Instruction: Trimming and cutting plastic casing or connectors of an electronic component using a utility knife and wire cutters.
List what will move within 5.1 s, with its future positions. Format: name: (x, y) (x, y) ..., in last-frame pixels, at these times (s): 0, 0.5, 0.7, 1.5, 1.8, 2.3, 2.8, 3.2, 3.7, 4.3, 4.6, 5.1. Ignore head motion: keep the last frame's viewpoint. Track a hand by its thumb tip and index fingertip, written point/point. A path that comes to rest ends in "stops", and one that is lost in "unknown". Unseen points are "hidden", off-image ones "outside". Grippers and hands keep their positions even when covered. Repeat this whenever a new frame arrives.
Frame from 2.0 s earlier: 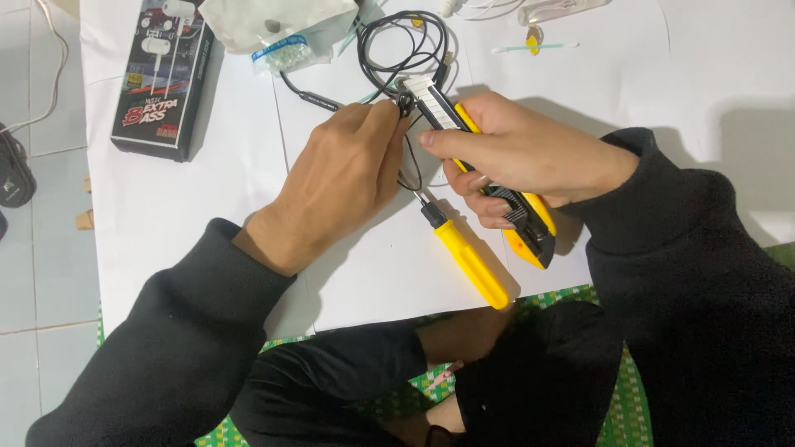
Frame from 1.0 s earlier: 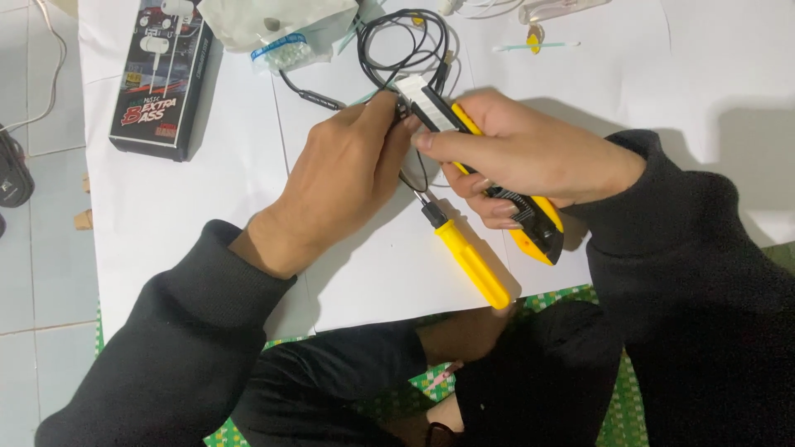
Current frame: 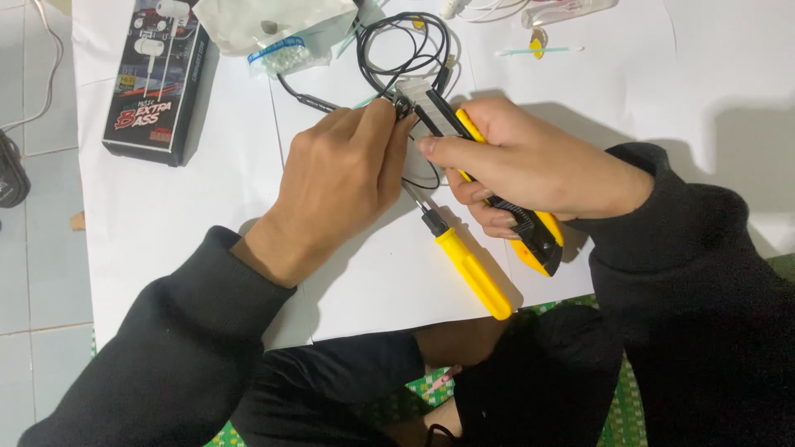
yellow and black utility knife: (489, 178) (487, 177) (487, 177) (490, 178) (494, 177) (486, 176) (490, 180) (497, 179) (492, 175) (500, 163) (499, 171) (496, 174)
left hand: (404, 116)/(388, 135) (404, 117)/(389, 136) (405, 118)/(389, 134) (411, 124)/(393, 142) (411, 132)/(397, 144) (409, 125)/(394, 146) (411, 125)/(397, 143) (410, 139)/(401, 153) (407, 119)/(399, 137) (409, 117)/(398, 140) (410, 121)/(403, 135) (407, 118)/(400, 129)
right hand: (429, 152)/(457, 169) (430, 153)/(450, 166) (428, 150)/(449, 163) (430, 150)/(451, 162) (438, 154)/(457, 162) (433, 147)/(453, 159) (436, 152)/(457, 167) (438, 149)/(464, 165) (434, 146)/(464, 164) (446, 130)/(472, 157) (443, 140)/(465, 154) (441, 146)/(470, 161)

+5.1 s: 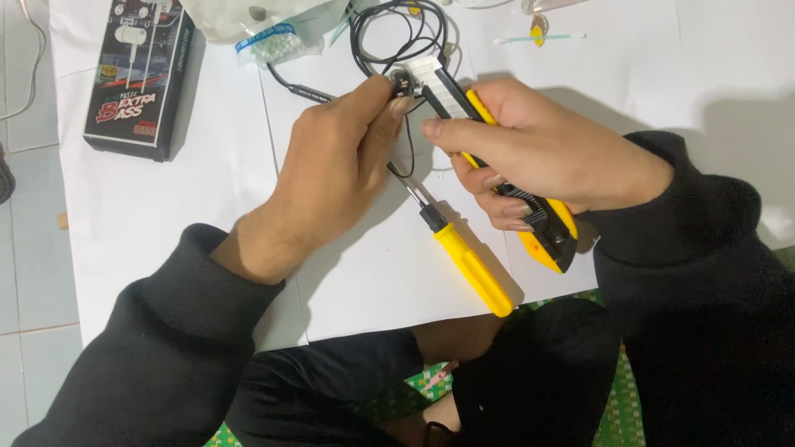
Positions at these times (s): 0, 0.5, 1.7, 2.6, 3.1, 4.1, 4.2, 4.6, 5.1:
yellow and black utility knife: (497, 166) (498, 168) (494, 94) (493, 87) (495, 80) (493, 89) (492, 82) (485, 93) (484, 102)
black wired earphones: (401, 84) (402, 84) (411, 101) (415, 91) (415, 84) (414, 97) (414, 95) (415, 121) (417, 121)
left hand: (403, 108)/(396, 120) (404, 107)/(394, 122) (411, 126)/(421, 143) (412, 144)/(403, 93) (327, 92)/(359, 74) (428, 156)/(418, 145) (427, 153)/(410, 110) (403, 123)/(389, 122) (417, 139)/(404, 115)
right hand: (439, 137)/(470, 152) (437, 136)/(467, 151) (437, 107)/(429, 87) (436, 87)/(441, 86) (441, 81)/(442, 75) (438, 96)/(442, 82) (438, 95)/(438, 81) (435, 114)/(436, 105) (430, 114)/(452, 129)

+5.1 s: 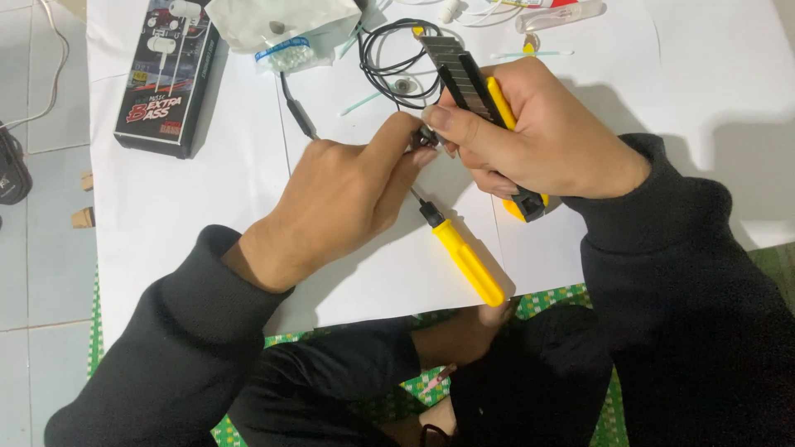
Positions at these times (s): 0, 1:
left hand: (423, 152)/(412, 129) (421, 161)/(422, 178)
right hand: (436, 129)/(456, 143) (449, 136)/(440, 119)

